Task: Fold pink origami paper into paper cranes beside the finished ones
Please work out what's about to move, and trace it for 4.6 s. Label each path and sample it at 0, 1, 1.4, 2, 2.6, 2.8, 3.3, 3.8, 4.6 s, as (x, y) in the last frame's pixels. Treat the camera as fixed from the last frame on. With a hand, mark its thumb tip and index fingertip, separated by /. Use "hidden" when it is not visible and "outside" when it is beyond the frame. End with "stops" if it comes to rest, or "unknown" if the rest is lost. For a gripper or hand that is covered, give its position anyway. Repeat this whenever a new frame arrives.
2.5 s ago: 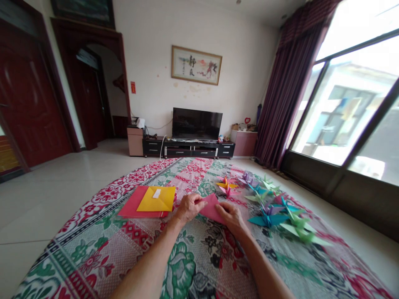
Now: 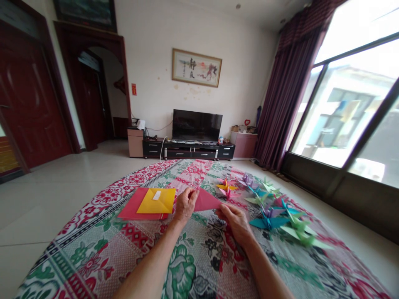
pink origami paper: (205, 202) (205, 204) (206, 207) (207, 210) (206, 201) (209, 204) (219, 206) (221, 203) (221, 202)
left hand: (197, 190)/(197, 195) (197, 193)/(197, 196) (198, 196)/(197, 199) (200, 199)/(198, 202) (201, 189)/(200, 195) (206, 194)/(206, 197) (214, 201)/(213, 198) (211, 196)/(210, 198) (209, 193)/(208, 196)
right hand: (222, 206)/(217, 206) (221, 206)/(218, 209) (222, 209)/(218, 212) (224, 213)/(222, 216) (226, 206)/(222, 205) (224, 204)/(223, 194) (224, 200)/(221, 200) (231, 199)/(227, 198) (233, 200)/(229, 199)

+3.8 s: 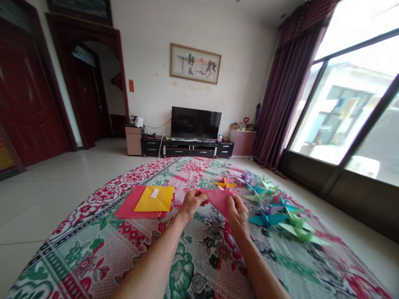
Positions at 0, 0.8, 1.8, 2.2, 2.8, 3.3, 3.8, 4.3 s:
left hand: (209, 194)/(208, 196) (207, 191)/(207, 193) (203, 189)/(202, 198) (209, 193)/(210, 199) (217, 199)/(216, 206) (224, 208)/(220, 210) (228, 213)/(224, 211) (230, 210)/(228, 214)

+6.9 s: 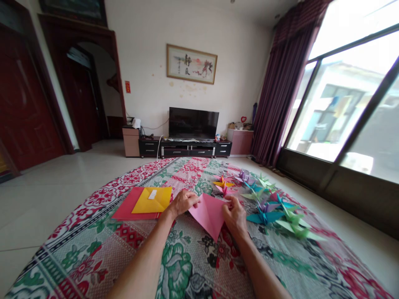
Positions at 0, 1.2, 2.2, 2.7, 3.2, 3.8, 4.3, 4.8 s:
pink origami paper: (209, 214) (204, 207) (210, 205) stops
left hand: (198, 199)/(200, 206) (186, 204)/(196, 203) (199, 199)/(203, 193) (204, 205)/(203, 213) (204, 206)/(205, 207) (203, 205)/(204, 208) (203, 212)/(204, 205) (204, 213)/(204, 203)
right hand: (226, 204)/(225, 198) (212, 216)/(208, 215) (208, 219)/(208, 223) (211, 217)/(211, 223) (211, 220)/(207, 221) (210, 219)/(205, 219) (216, 224)/(207, 224) (220, 227)/(207, 226)

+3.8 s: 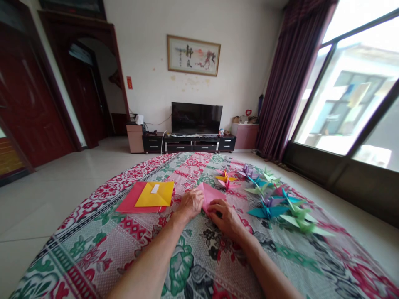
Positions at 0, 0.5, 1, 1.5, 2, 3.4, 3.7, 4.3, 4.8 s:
left hand: (205, 199)/(206, 202) (205, 206)/(206, 199) (206, 207)/(206, 198) (206, 208)/(207, 197) (204, 209)/(206, 196) (204, 208)/(207, 197) (204, 205)/(204, 195) (200, 195)/(200, 188) (191, 184)/(193, 181)
right hand: (212, 213)/(207, 213) (218, 218)/(209, 218) (222, 221)/(209, 219) (222, 222)/(209, 222) (223, 222)/(209, 221) (218, 223)/(206, 219) stops

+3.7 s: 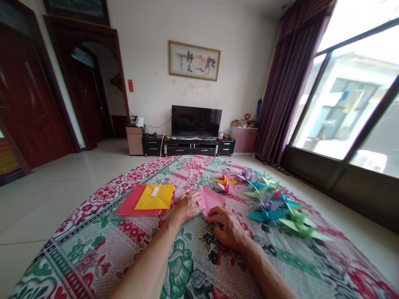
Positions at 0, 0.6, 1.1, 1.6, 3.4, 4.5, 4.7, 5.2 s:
left hand: (204, 208)/(204, 199) (200, 198)/(200, 191) (191, 188)/(193, 184) (197, 199)/(202, 194) unknown
right hand: (218, 227)/(205, 222) (218, 227)/(204, 223) (219, 228)/(205, 224) (212, 228)/(199, 220) (219, 208)/(216, 210) (216, 206)/(216, 200) stops

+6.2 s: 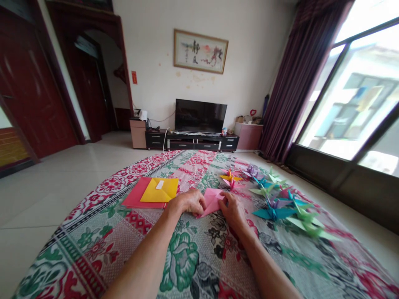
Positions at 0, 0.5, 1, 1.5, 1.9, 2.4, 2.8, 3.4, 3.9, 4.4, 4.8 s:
left hand: (200, 213)/(206, 213) (208, 205)/(212, 203) (208, 206)/(216, 203) (208, 206)/(216, 205) (211, 206)/(216, 205) (211, 203)/(217, 199) (213, 203)/(215, 201) (212, 206)/(215, 206) (215, 208)/(216, 208) stops

